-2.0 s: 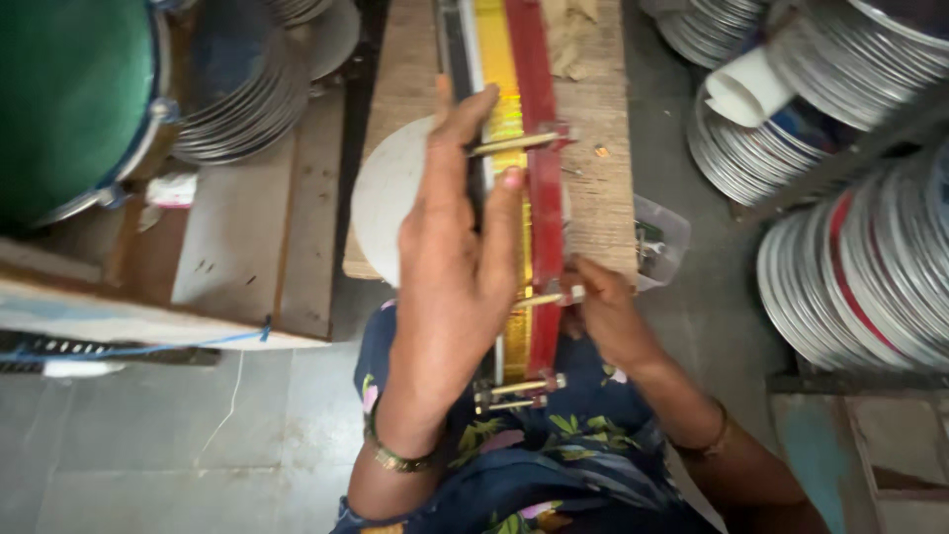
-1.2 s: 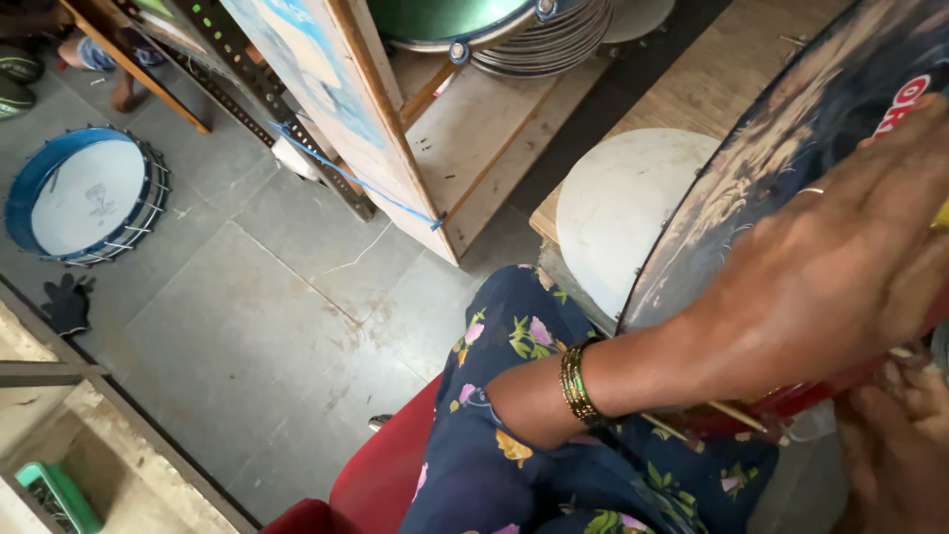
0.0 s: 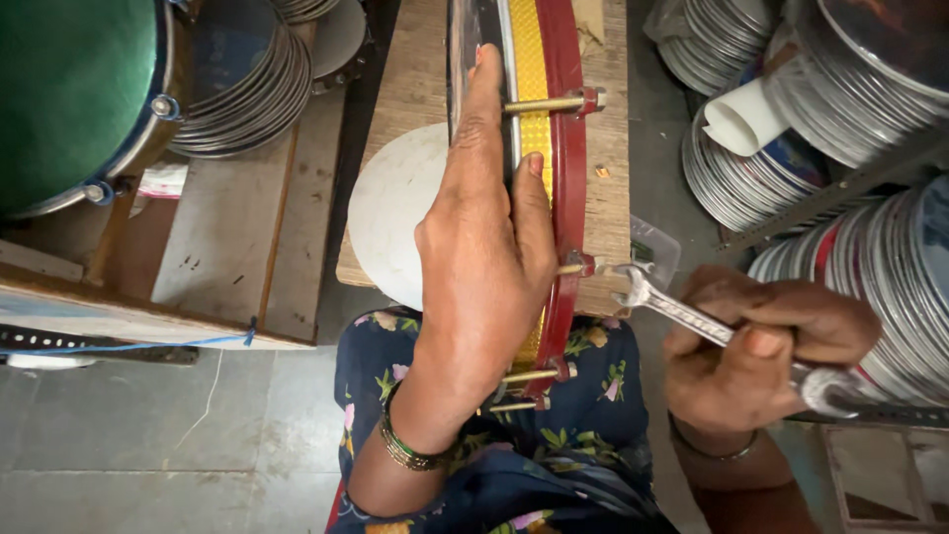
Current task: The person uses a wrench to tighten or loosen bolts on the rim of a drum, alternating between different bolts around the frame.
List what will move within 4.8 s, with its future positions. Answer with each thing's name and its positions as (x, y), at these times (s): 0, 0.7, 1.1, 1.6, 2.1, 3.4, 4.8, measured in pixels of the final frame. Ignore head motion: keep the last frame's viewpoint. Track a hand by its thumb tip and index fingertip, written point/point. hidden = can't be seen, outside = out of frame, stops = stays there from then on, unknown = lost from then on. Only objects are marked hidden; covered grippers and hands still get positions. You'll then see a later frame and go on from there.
silver open-ended wrench: (734, 341) (703, 227) (653, 197) (657, 209) (767, 298) (685, 221) (684, 231)
left hand: (522, 164)/(469, 68) (513, 183)/(454, 64) (518, 185)/(461, 81) (518, 192)/(469, 87) (509, 203)/(458, 91) (519, 188)/(459, 83) (539, 242)/(477, 159)
right hand: (773, 318)/(732, 276) (694, 191)/(656, 173) (645, 134)/(615, 146) (670, 141)/(634, 192) (822, 283)/(775, 276) (689, 169)/(659, 222) (668, 239)/(641, 268)

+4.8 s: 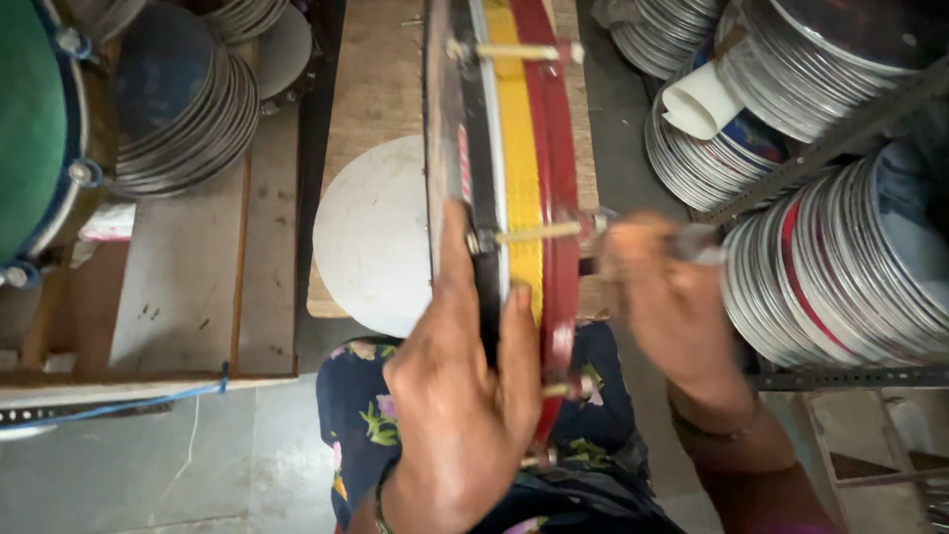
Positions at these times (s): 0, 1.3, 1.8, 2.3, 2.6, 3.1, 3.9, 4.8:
red and black drum with gold band: (512, 208) (512, 178) (522, 170) (504, 178) (499, 207) (483, 250) (483, 246) (489, 231)
silver open-ended wrench: (660, 240) (642, 398) (659, 390) (670, 361) (664, 402) (843, 390) (711, 362) (561, 242)
left hand: (508, 277)/(432, 195) (508, 215)/(437, 133) (512, 200)/(446, 114) (488, 203)/(411, 121) (492, 236)/(419, 166) (483, 308)/(408, 245) (490, 379)/(423, 344) (493, 373)/(429, 335)
right hand: (644, 250)/(619, 280) (626, 418)/(611, 397) (629, 384)/(623, 396) (646, 390)/(647, 363) (639, 486)/(639, 408) (892, 447)/outside (776, 384)/(709, 369) (555, 162)/(527, 178)

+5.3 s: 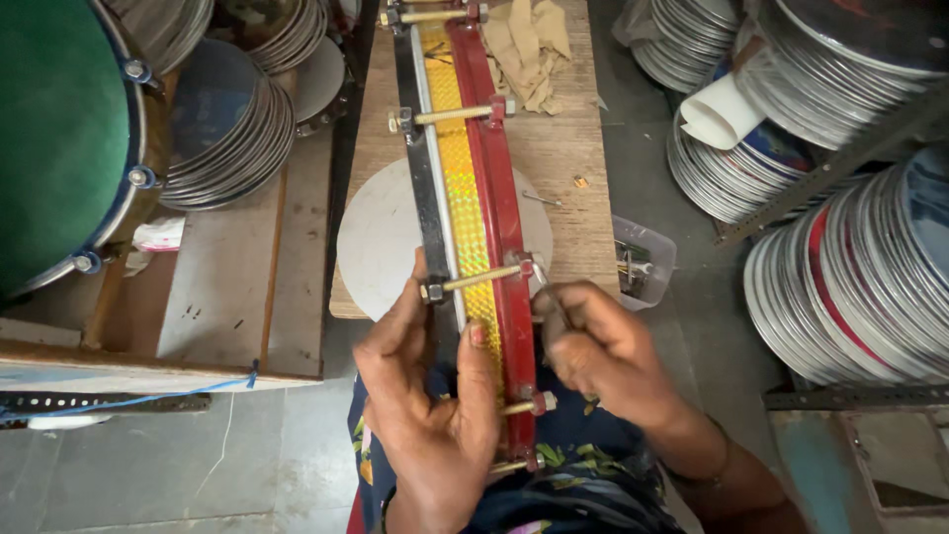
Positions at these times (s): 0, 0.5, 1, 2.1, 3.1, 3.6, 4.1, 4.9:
red and black drum with gold band: (467, 223) (471, 222) (470, 226) (473, 228) (455, 242) (463, 233) (464, 236) (466, 242)
silver open-ended wrench: (560, 323) (633, 346) (727, 360) (675, 372) (527, 208) (676, 339) (625, 372) (546, 170)
left hand: (475, 330)/(414, 290) (477, 332)/(414, 285) (484, 340)/(416, 296) (488, 347)/(426, 304) (466, 349)/(395, 288) (467, 342)/(405, 290) (470, 345)/(409, 295) (467, 346)/(401, 288)
right hand: (569, 332)/(536, 298) (634, 382)/(633, 357) (757, 402)/(754, 355) (722, 373)/(672, 349) (526, 147)/(510, 154) (699, 351)/(725, 332) (640, 418)/(612, 385) (538, 137)/(526, 159)

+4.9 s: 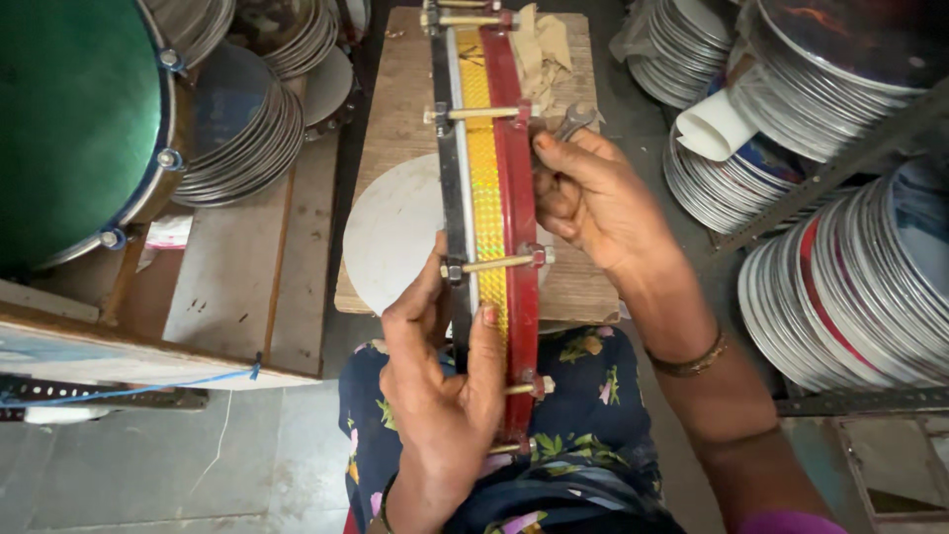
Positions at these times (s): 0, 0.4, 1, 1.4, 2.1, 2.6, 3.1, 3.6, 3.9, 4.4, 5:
silver open-ended wrench: (556, 163) (678, 215) (641, 295) (565, 177) (638, 319) (599, 170) (604, 170) (691, 309) (625, 337) (636, 175) (618, 165)
left hand: (485, 311)/(428, 254) (486, 308)/(429, 250) (489, 300)/(426, 234) (487, 305)/(422, 242) stops
right hand: (550, 132)/(538, 152) (690, 210)/(667, 202) (642, 294)/(624, 273) (582, 120)/(566, 165) (608, 316)/(610, 300) (614, 130)/(585, 180) (635, 127)/(598, 183) (647, 310)/(646, 299) (600, 318)/(600, 314) (634, 155)/(604, 207) (648, 125)/(602, 169)

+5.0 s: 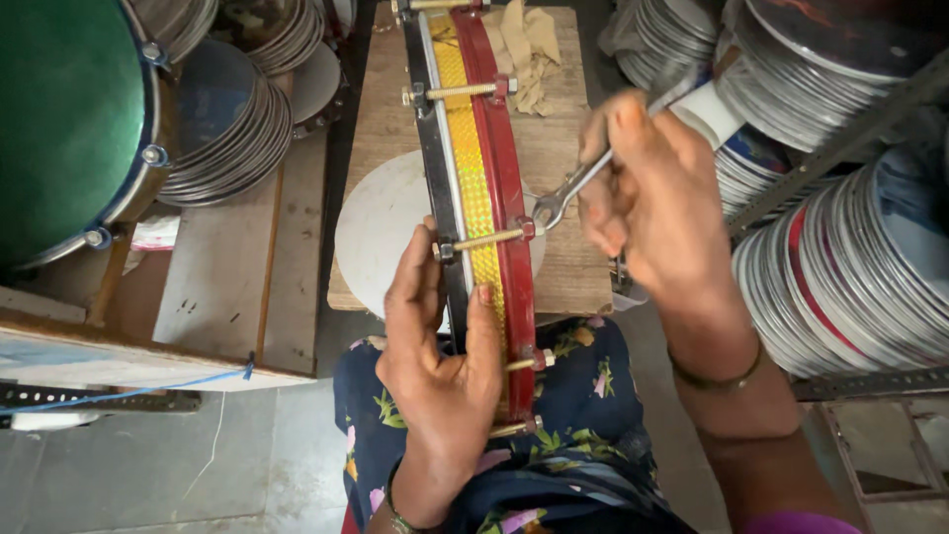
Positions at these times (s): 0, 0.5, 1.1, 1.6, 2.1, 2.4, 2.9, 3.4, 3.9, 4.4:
silver open-ended wrench: (612, 151) (640, 295) (660, 284) (603, 165) (695, 237) (642, 317) (650, 233) (711, 143) (677, 316) (681, 274)
left hand: (480, 289)/(415, 232) (485, 299)/(427, 256) (489, 302)/(442, 273) (486, 306)/(440, 278) (481, 307)/(417, 246) (490, 301)/(419, 233) (494, 308)/(439, 237) (491, 309)/(429, 241) (489, 308)/(422, 239) (486, 304)/(427, 233)
right hand: (641, 109)/(596, 156) (609, 297)/(607, 287) (607, 311)/(591, 293) (617, 145)/(580, 202) (696, 247)/(648, 238) (602, 317)/(590, 297) (655, 219)/(625, 258) (726, 127)/(680, 159) (632, 306)/(634, 290) (645, 288)/(616, 285)

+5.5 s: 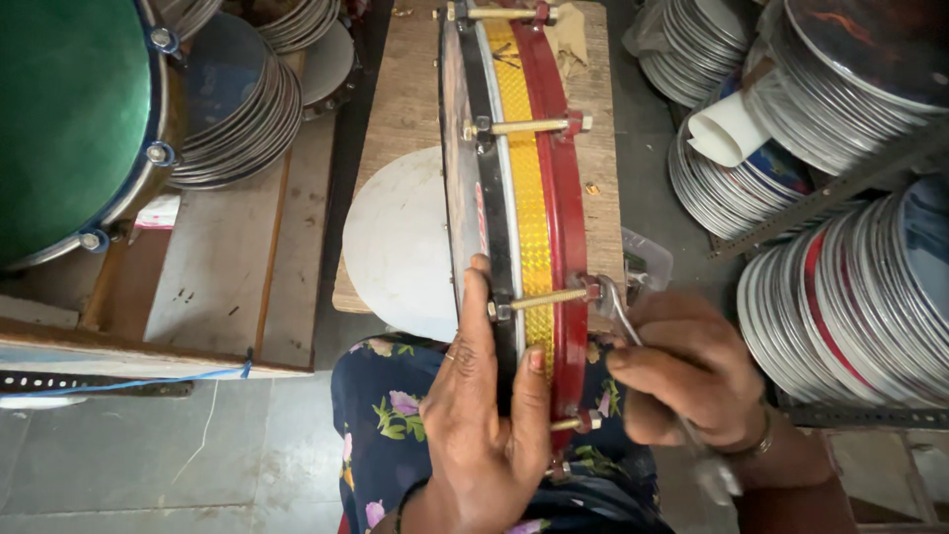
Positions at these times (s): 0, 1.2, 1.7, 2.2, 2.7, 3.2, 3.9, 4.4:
red and black drum with gold band: (522, 225) (525, 235) (522, 224) (530, 230) (524, 235) (523, 231) (526, 226) (544, 259)
silver open-ended wrench: (660, 386) (703, 348) (716, 333) (671, 203) (699, 352) (724, 312) (694, 218) (711, 175)
left hand: (524, 351)/(460, 272) (522, 349)/(451, 272) (529, 345)/(467, 268) (519, 344)/(458, 269) (523, 353)/(466, 300) (525, 359)/(471, 309) (520, 352)/(467, 293) (572, 374)/(446, 252)
right hand: (620, 396)/(626, 357) (682, 355)/(663, 342) (687, 338)/(652, 299) (698, 187)/(640, 240) (659, 335)/(642, 326) (676, 324)/(644, 295) (694, 228)/(631, 268) (743, 150)/(669, 198)

